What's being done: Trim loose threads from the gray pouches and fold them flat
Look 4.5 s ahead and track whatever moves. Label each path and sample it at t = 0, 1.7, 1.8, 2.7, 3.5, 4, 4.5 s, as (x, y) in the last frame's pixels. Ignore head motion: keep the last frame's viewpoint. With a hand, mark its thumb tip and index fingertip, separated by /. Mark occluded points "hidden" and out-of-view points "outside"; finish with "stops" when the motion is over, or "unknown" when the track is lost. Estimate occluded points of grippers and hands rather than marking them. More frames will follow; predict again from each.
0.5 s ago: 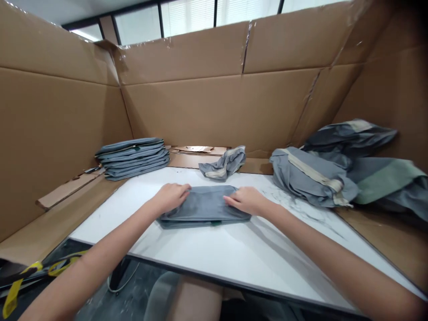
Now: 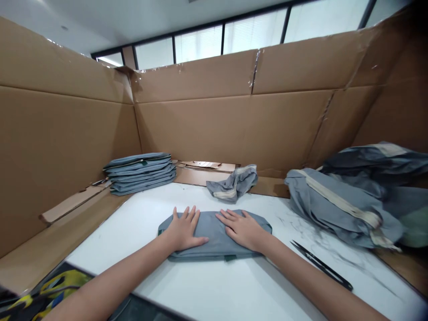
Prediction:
flat folded gray pouch: (215, 235) (141, 153) stops
gray pouch with green panel: (233, 184) (233, 184) (233, 184) (221, 202) (206, 211) (209, 222) (217, 212)
left hand: (209, 240)/(201, 211) (145, 153)/(152, 157) unknown

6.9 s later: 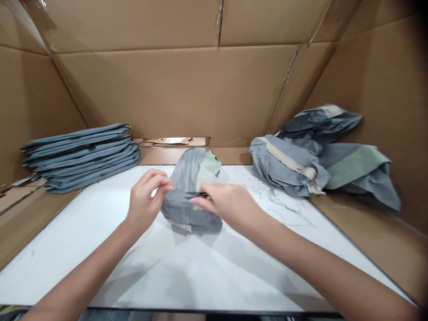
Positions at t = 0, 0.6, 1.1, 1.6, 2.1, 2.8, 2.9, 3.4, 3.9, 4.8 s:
gray pouch with green panel: (192, 189) (191, 183) (164, 208) (165, 205) (164, 209) (159, 216) (160, 215) (163, 213) (159, 209) (160, 206)
black thread snips: (199, 194) (234, 178) (232, 204) (223, 224) (216, 229) (177, 196) (180, 198) (185, 199) (187, 196) (183, 189)
left hand: (168, 182)/(171, 189) (193, 204)/(195, 208) (176, 237)/(183, 222) (154, 228)/(168, 223) (140, 199)/(143, 203) (151, 190)/(152, 194) (151, 191)/(153, 196) (153, 196)/(158, 199) (149, 174)/(155, 176) (151, 172)/(158, 172)
right hand: (192, 199)/(209, 199) (227, 183)/(227, 184) (223, 210)/(220, 200) (216, 233)/(211, 221) (210, 240)/(205, 227) (174, 202)/(179, 196) (174, 202)/(179, 197) (178, 203)/(184, 205) (178, 198)/(182, 193) (177, 192)/(181, 188)

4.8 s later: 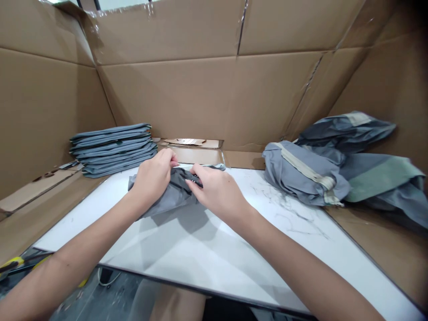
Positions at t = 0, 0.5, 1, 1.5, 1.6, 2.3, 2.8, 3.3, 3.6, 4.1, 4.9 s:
gray pouch with green panel: (174, 192) (176, 192) (179, 193) (182, 193) (181, 193) (178, 193) (180, 193) (181, 193) (183, 193) (191, 190) (197, 187)
black thread snips: (194, 178) (191, 170) (194, 174) (197, 175) (197, 174) (186, 175) (189, 175) (190, 175) (189, 176) (196, 180) (243, 177)
left hand: (169, 162)/(174, 164) (172, 162)/(177, 164) (181, 162)/(183, 165) (181, 162)/(185, 165) (179, 161)/(184, 164) (178, 160)/(182, 163) (180, 159)/(183, 163) (180, 159)/(181, 163) (183, 161)/(183, 165) (186, 167)/(182, 168) (144, 164)/(145, 165)
right hand: (189, 180)/(192, 179) (188, 174)/(192, 173) (190, 177)/(194, 176) (193, 178)/(194, 179) (193, 177)/(194, 177) (183, 179)/(185, 176) (184, 176)/(185, 177) (186, 178)/(189, 178) (186, 179)/(188, 179) (196, 180)/(196, 183) (237, 178)/(237, 174)

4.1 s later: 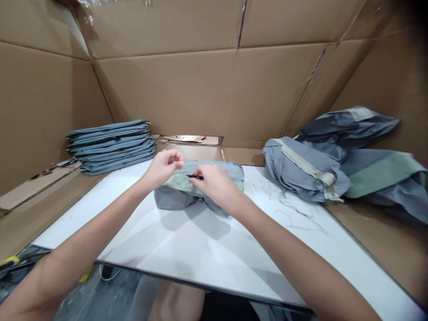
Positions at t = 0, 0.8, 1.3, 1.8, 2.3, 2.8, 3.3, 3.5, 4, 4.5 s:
gray pouch with green panel: (191, 187) (196, 184) (200, 184) (199, 185) (199, 185) (199, 185) (199, 185) (197, 186) (195, 181) (204, 186)
black thread snips: (195, 177) (243, 174) (238, 180) (237, 180) (233, 183) (232, 183) (247, 187) (243, 190) (241, 196) (244, 209)
left hand: (184, 164)/(181, 165) (143, 161)/(144, 162) (193, 193)/(198, 189) (136, 164)/(142, 172) (187, 162)/(179, 162) (154, 158)/(147, 156) (132, 179)/(130, 171) (168, 199)/(174, 194) (179, 187)/(188, 190) (192, 196)/(199, 184)
right hand: (195, 176)/(195, 180) (236, 175)/(237, 170) (232, 181)/(232, 177) (231, 182)/(231, 178) (230, 185)/(230, 179) (229, 184)/(229, 178) (238, 191)/(235, 181) (236, 204)/(233, 182) (240, 192)/(236, 195) (237, 200)/(231, 198)

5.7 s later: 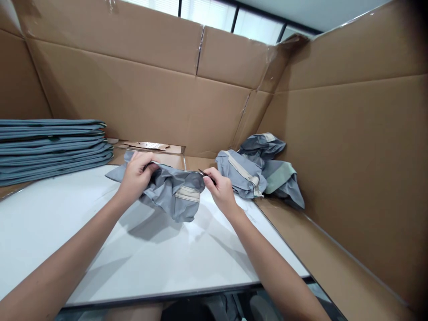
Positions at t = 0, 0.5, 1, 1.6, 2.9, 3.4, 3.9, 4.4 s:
gray pouch with green panel: (167, 187) (165, 190) (166, 192) (167, 193) (169, 182) (164, 189) (159, 186) (164, 191)
black thread snips: (207, 176) (206, 179) (207, 182) (211, 177) (224, 171) (218, 168) (213, 176) (215, 178)
left hand: (157, 164)/(158, 169) (159, 166)/(160, 174) (160, 167)/(161, 175) (160, 169)/(163, 177) (173, 195)/(163, 203) (178, 205)/(178, 210) (131, 185)/(137, 186) (164, 185)/(164, 192)
right hand: (203, 177)/(202, 179) (202, 181)/(202, 184) (203, 183)/(202, 187) (211, 176)/(210, 182) (209, 172)/(220, 179) (200, 172)/(214, 178) (196, 180)/(209, 183) (199, 182)/(212, 184)

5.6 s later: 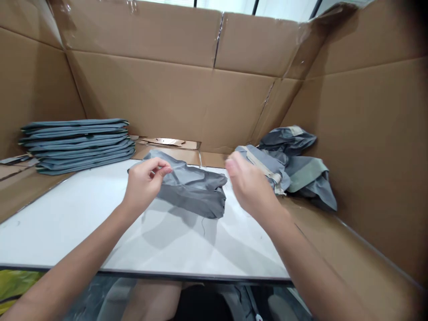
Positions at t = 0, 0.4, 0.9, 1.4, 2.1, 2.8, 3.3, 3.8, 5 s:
gray pouch with green panel: (184, 185) (179, 191) (177, 192) (179, 183) (180, 181) (180, 180) (179, 180) (177, 182) (175, 189)
black thread snips: (219, 174) (187, 179) (185, 182) (184, 185) (185, 186) (186, 187) (184, 187) (180, 183) (183, 184)
left hand: (169, 167)/(169, 173) (162, 171)/(164, 176) (157, 173)/(160, 178) (158, 174)/(161, 180) (158, 174)/(160, 179) (158, 175)/(159, 180) (157, 174)/(158, 180) (157, 175)/(159, 181) (167, 161)/(170, 168)
right hand: (228, 161)/(231, 173) (173, 188)/(187, 187) (171, 190)/(186, 192) (172, 192)/(188, 194) (173, 193)/(185, 195) (174, 193)/(186, 197) (173, 194)/(184, 196) (164, 190)/(184, 195) (176, 192)/(189, 185)

